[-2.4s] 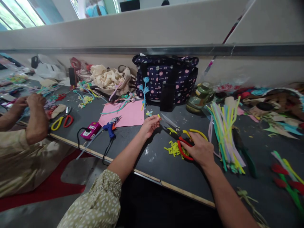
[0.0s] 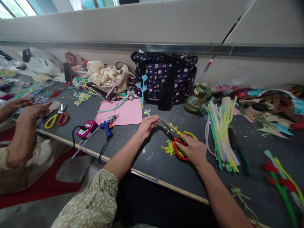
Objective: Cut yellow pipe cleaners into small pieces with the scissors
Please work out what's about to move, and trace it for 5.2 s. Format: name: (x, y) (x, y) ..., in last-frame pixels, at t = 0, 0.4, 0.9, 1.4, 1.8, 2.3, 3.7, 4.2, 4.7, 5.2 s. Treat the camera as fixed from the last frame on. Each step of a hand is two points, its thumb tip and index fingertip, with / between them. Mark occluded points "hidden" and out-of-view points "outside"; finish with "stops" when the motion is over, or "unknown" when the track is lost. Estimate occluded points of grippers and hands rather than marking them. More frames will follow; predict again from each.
short yellow pipe cleaner piece: (157, 117) (157, 117) (157, 117) (155, 117) (160, 118) (151, 115) (157, 116) (157, 116) (156, 115) (158, 117)
left hand: (158, 118)/(158, 119) (158, 118)/(157, 119) (158, 118)/(157, 119) (156, 117)/(156, 118) (159, 119)/(159, 121) (153, 115)/(152, 116) (159, 118)/(158, 120) (158, 118)/(158, 120) (157, 117)/(157, 118) (160, 119)/(159, 120)

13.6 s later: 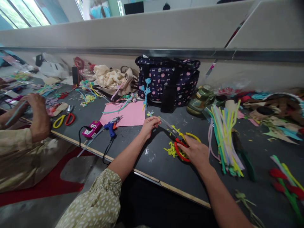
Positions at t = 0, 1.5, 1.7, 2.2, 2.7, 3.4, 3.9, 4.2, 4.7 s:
red and yellow handled scissors: (176, 136) (177, 135) (176, 135) (177, 135) (176, 135) (176, 135) (185, 131) (186, 131) (187, 131)
short yellow pipe cleaner piece: (160, 118) (161, 118) (156, 116) (159, 118) (159, 118) (159, 118) (162, 121) (168, 129) hidden
left hand: (160, 120)/(160, 121) (161, 120)/(161, 122) (157, 118)/(157, 119) (160, 118)/(159, 119) (162, 120)/(159, 122) (162, 120)/(159, 122) (162, 123)/(162, 125) (165, 128)/(167, 129) (157, 123)/(159, 120)
right hand: (178, 144)/(182, 136) (178, 143)/(185, 135) (179, 143)/(184, 136) (178, 143)/(184, 135) (178, 144)/(183, 135) (179, 143)/(184, 135) (183, 140)/(192, 134) (186, 138)/(194, 136) (187, 137)/(195, 136)

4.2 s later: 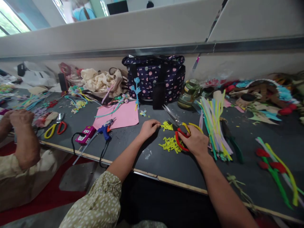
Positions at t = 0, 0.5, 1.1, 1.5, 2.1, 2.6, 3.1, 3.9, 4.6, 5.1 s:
red and yellow handled scissors: (178, 125) (179, 125) (178, 126) (178, 126) (180, 126) (179, 126) (178, 126) (169, 133) stops
short yellow pipe cleaner piece: hidden hidden hidden hidden hidden (165, 138) (161, 125) (150, 115) stops
left hand: (159, 125)/(161, 126) (150, 121)/(152, 118) (145, 118)/(145, 114) (143, 115)/(141, 112) (164, 137)/(163, 136) (165, 139)/(164, 139) (161, 126)/(158, 125) (151, 117)/(150, 116) stops
right hand: (178, 132)/(186, 129) (179, 131)/(187, 129) (179, 132)/(186, 130) (179, 132)/(186, 131) (180, 131)/(186, 130) (179, 132)/(186, 131) (178, 134)/(185, 129) (172, 139)/(177, 131) stops

